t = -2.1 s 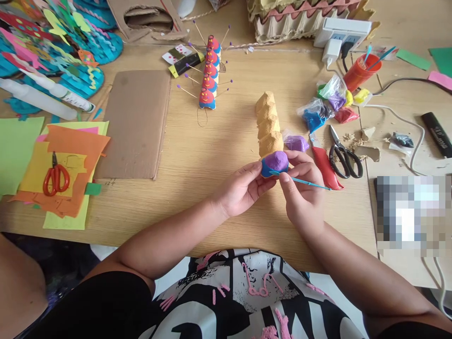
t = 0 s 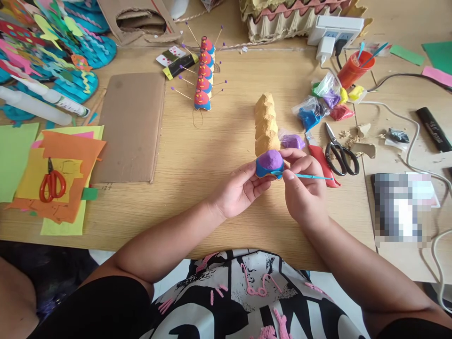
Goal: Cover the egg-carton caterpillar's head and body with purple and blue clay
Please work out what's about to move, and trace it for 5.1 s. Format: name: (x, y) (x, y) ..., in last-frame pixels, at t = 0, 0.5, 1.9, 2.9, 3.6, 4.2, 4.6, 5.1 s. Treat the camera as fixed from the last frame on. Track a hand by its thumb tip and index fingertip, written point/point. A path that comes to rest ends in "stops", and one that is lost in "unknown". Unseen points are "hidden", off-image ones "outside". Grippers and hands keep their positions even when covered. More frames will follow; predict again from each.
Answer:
thin blue sculpting tool: (304, 176) (304, 173) (306, 178) (304, 178) (305, 180) (300, 183) stops
right hand: (282, 172)/(289, 176) (285, 169)/(291, 176) (287, 172)/(291, 176) (283, 172)/(289, 176) (283, 174)/(289, 177) (276, 180)/(282, 180) (274, 180)/(281, 183) (275, 175)/(281, 179)

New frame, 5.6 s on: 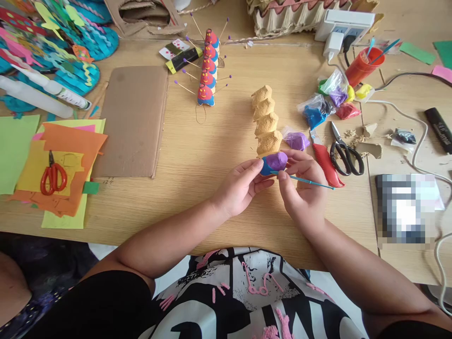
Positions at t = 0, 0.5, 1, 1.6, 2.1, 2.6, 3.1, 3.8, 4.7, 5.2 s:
thin blue sculpting tool: (302, 180) (303, 180) (302, 179) (306, 179) (303, 180) (300, 179) (301, 179) (305, 179) (307, 177) (309, 174)
right hand: (277, 172)/(283, 176) (278, 172)/(282, 177) (278, 171)/(283, 176) (280, 171)/(286, 177) (278, 172)/(283, 177) (277, 172)/(283, 177) (276, 172)/(282, 177) (280, 171)/(285, 176) (282, 170)/(287, 176) (287, 167)/(291, 173)

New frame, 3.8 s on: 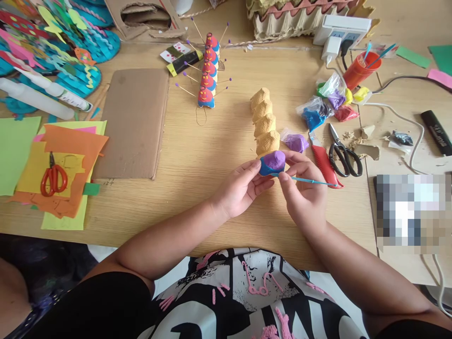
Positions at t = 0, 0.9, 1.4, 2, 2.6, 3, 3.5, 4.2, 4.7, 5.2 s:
thin blue sculpting tool: (304, 180) (306, 178) (308, 175) (306, 175) (308, 177) (309, 178) (311, 167) (309, 167) (313, 167) (313, 168)
left hand: (262, 158)/(271, 158) (260, 160)/(270, 159) (258, 159)/(268, 156) (257, 158)/(267, 154) (256, 158)/(267, 152) (257, 157)/(266, 151) (252, 159)/(263, 152) (251, 160)/(262, 156) (252, 160)/(265, 156) (251, 160)/(262, 160)
right hand: (279, 172)/(284, 178) (281, 172)/(286, 177) (286, 169)/(291, 174) (283, 170)/(288, 174) (283, 171)/(288, 174) (285, 172)/(290, 175) (295, 161)/(297, 168) stops

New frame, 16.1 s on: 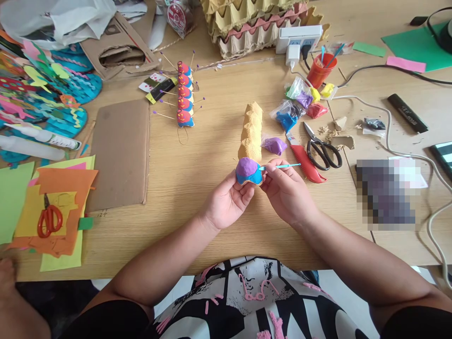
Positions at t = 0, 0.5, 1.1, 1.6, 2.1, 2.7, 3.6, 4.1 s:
thin blue sculpting tool: (280, 167) (280, 167) (279, 171) (281, 180) (279, 185) (276, 185) (275, 186) hidden
left hand: (237, 171)/(244, 172) (238, 171)/(243, 172) (239, 169)/(245, 170) (237, 166)/(243, 168) (241, 167)/(248, 174) (241, 171)/(250, 177) (242, 173)/(243, 184) (240, 171)/(242, 183)
right hand: (266, 163)/(271, 170) (266, 163)/(270, 170) (266, 167)/(269, 175) (263, 164)/(261, 173) (255, 171)/(258, 182) (252, 176)/(255, 180) (255, 174)/(256, 182) (259, 168)/(253, 175)

